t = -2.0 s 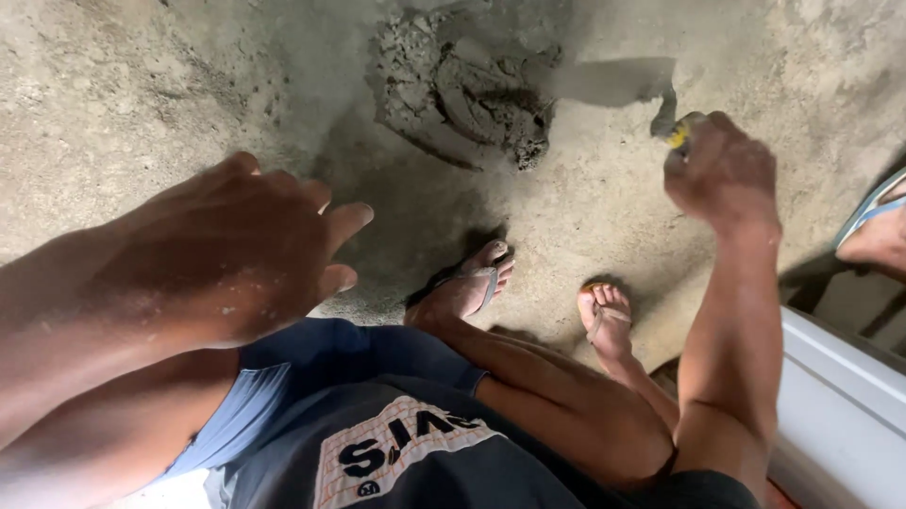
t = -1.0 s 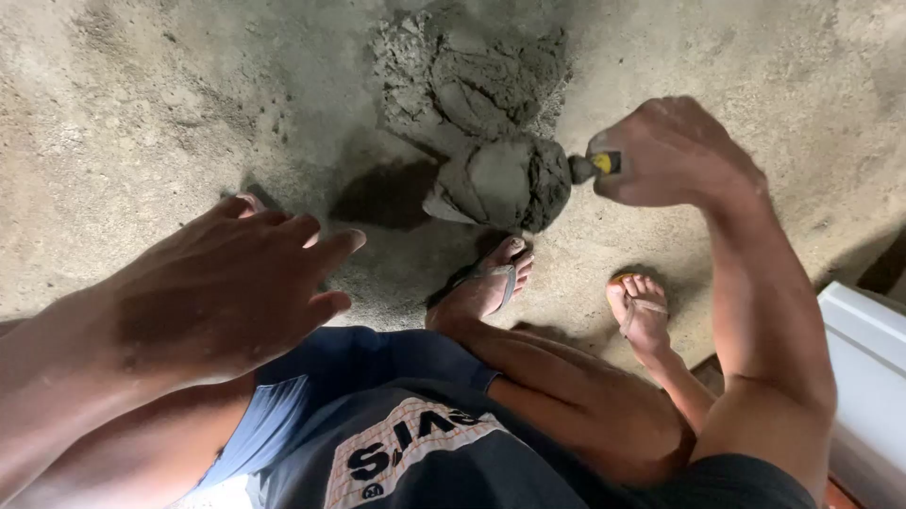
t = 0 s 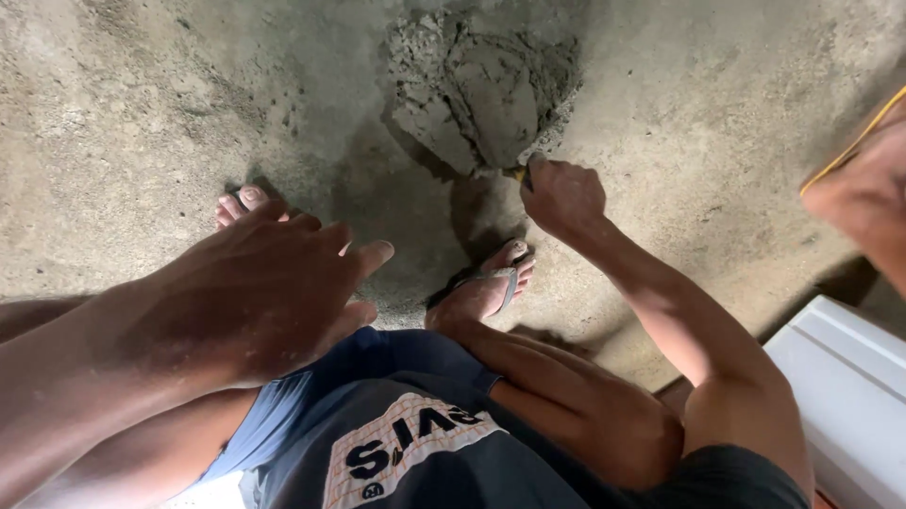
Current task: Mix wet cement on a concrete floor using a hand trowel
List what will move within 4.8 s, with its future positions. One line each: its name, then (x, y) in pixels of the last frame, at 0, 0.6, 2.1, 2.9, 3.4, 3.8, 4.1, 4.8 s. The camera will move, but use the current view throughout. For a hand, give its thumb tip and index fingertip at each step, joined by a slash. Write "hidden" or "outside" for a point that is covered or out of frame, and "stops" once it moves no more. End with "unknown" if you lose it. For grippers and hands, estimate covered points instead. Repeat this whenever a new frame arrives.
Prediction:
hand trowel with yellow and black handle: (488, 170) (503, 139) (527, 159) (574, 114) (543, 137) (539, 170) (656, 98) (569, 170)
left hand: (371, 313)/(384, 247) (367, 287)/(363, 249) (368, 297)/(368, 246) (369, 312)/(371, 260) (367, 299)/(382, 231) (360, 292)/(362, 238) (356, 293)/(364, 228) (368, 320)/(377, 257)
right hand: (531, 171)/(538, 185) (519, 173)/(515, 179) (549, 200)/(554, 213) (581, 140)/(579, 137) (567, 193)/(565, 197) (586, 219)/(584, 204) (647, 164)/(651, 152) (571, 198)/(575, 203)

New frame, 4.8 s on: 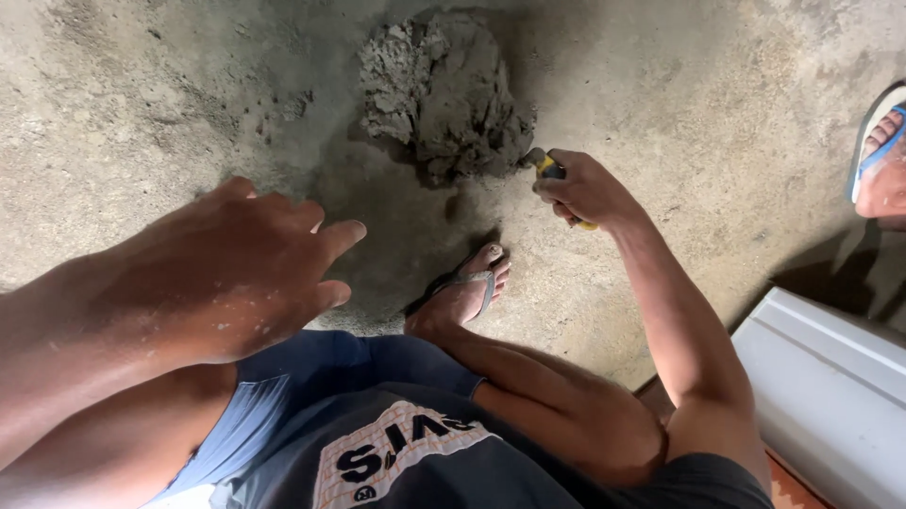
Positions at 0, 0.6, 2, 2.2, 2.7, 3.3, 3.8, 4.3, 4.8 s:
hand trowel with yellow and black handle: (535, 158) (453, 134) (487, 140) (477, 153) (462, 176) (475, 139) (335, 178) (325, 150) (416, 136)
left hand: (342, 294)/(351, 232) (353, 275)/(350, 226) (359, 277)/(362, 224) (350, 273)/(349, 225) (352, 284)/(349, 239) (349, 282)/(349, 227) (333, 266)/(324, 239) (338, 285)/(312, 267) (324, 286)/(338, 231)
right hand: (539, 185)/(543, 190) (509, 196)/(497, 194) (537, 178)/(522, 183) (516, 175)/(526, 187) (507, 182)/(502, 187) (500, 169)/(490, 174) (380, 234)/(387, 241) (348, 199)/(351, 207) (444, 170)/(448, 183)

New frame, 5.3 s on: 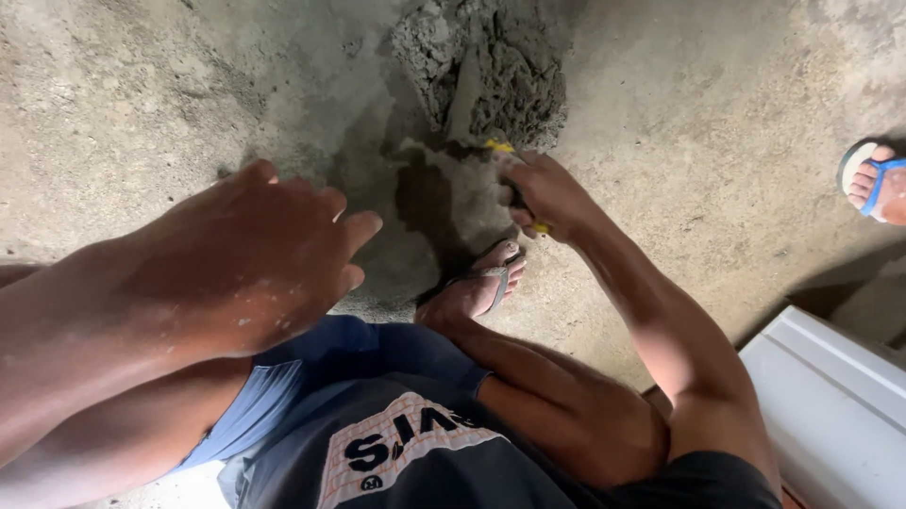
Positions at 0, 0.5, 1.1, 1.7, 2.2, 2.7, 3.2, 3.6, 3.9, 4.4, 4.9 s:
hand trowel with yellow and black handle: (464, 127) (484, 160) (538, 151) (510, 149) (645, 106) (573, 133) (504, 140) (710, 46) (724, 27) (566, 36) (582, 79)
left hand: (358, 273)/(342, 237) (356, 267)/(335, 239) (365, 257)/(339, 232) (370, 255)/(357, 231) (346, 266)/(326, 242) (356, 272)/(321, 259) (370, 261)/(352, 239) (362, 258)/(348, 235) (351, 265)/(357, 221) (371, 285)/(383, 230) (371, 268)/(359, 233)
right hand: (504, 161)/(497, 179) (504, 177)/(515, 203) (538, 158)/(543, 185) (530, 158)/(530, 174) (663, 166)/(668, 158) (575, 168)/(587, 177) (558, 186)/(545, 194) (710, 115)/(709, 98) (721, 80)/(728, 53) (584, 65)/(583, 52) (591, 130)/(594, 130)

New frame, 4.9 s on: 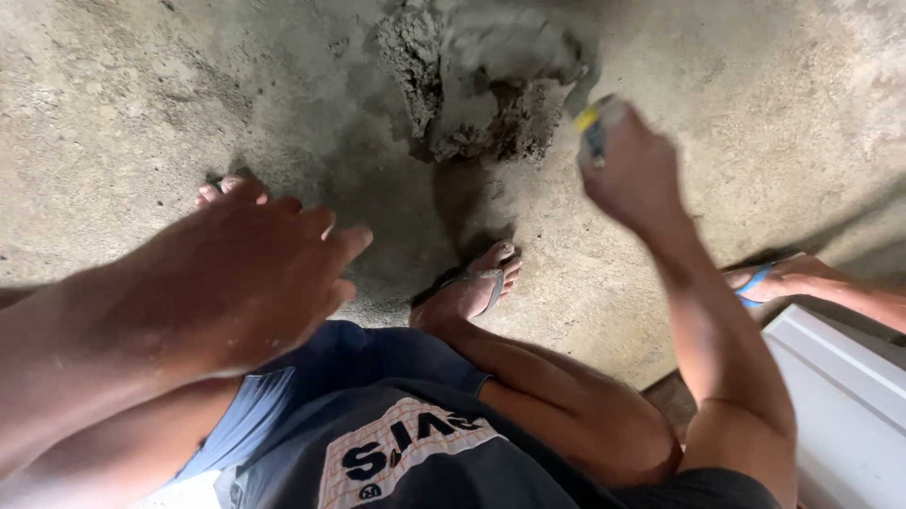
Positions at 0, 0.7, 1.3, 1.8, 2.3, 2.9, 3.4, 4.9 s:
hand trowel with yellow and black handle: (573, 85) (595, 167) (552, 137) (504, 136) (465, 197) (500, 148) (498, 163) (538, 106)
left hand: (350, 294)/(338, 257) (342, 275)/(334, 241) (358, 302)/(371, 241) (356, 290)/(365, 242) (359, 300)/(355, 255) (351, 288)/(333, 260) (350, 291)/(338, 260) (356, 287)/(341, 256)
right hand: (583, 138)/(587, 137) (668, 189)/(673, 189) (595, 147)/(595, 156) (540, 161)/(538, 175) (516, 204)/(515, 206) (521, 172)/(532, 179) (537, 182)/(531, 185) (553, 138)/(547, 133)

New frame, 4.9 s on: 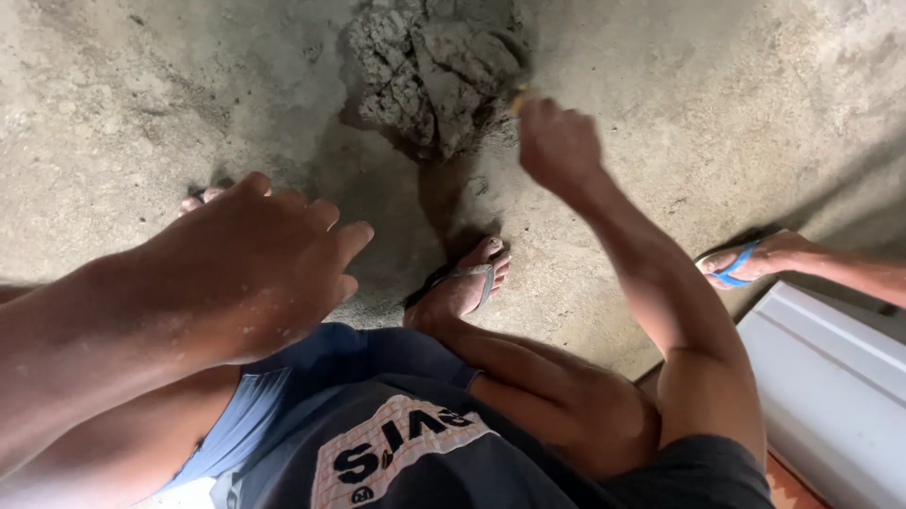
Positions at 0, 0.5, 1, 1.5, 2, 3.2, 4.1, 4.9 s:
hand trowel with yellow and black handle: (518, 96) (600, 34) (536, 89) (522, 96) (543, 134) (502, 229) (489, 119) (448, 202)
left hand: (347, 282)/(329, 252) (324, 292)/(300, 275) (333, 282)/(313, 253) (336, 282)/(317, 255) (332, 300)/(313, 264) (328, 289)/(316, 250) (339, 298)/(329, 256) (334, 305)/(336, 257)
right hand: (535, 126)/(529, 123) (587, 73)/(589, 69) (528, 140)/(542, 131) (540, 158)/(544, 146) (529, 170)/(524, 168) (562, 218)/(546, 212) (541, 131)/(550, 119) (484, 194)/(480, 183)

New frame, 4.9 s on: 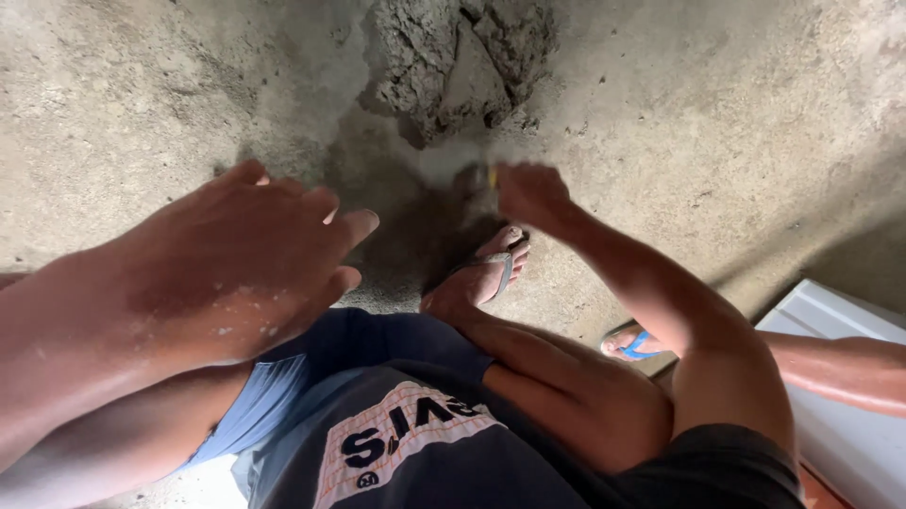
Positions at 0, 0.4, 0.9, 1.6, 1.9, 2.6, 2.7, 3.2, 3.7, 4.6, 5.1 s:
hand trowel with yellow and black handle: (464, 184) (473, 130) (498, 105) (404, 101) (481, 88) (524, 81) (513, 88) (542, 130) (521, 111) (580, 86) (595, 62)
left hand: (353, 276)/(355, 228) (347, 270)/(349, 224) (354, 256)/(346, 225) (353, 283)/(349, 242) (353, 259)/(321, 238) (352, 255)/(340, 230) (361, 263)/(340, 238) (347, 261)/(351, 215) (352, 261)/(352, 221) (346, 245)/(348, 214) (342, 238)/(322, 241)
right hand: (501, 177)/(497, 166) (525, 141)/(533, 133) (521, 131)/(522, 129) (437, 128)/(450, 124) (504, 127)/(502, 124) (553, 138)/(542, 127) (538, 135)/(535, 126) (570, 174)/(566, 168) (553, 140)/(561, 150) (602, 132)/(606, 142) (617, 110)/(605, 97)

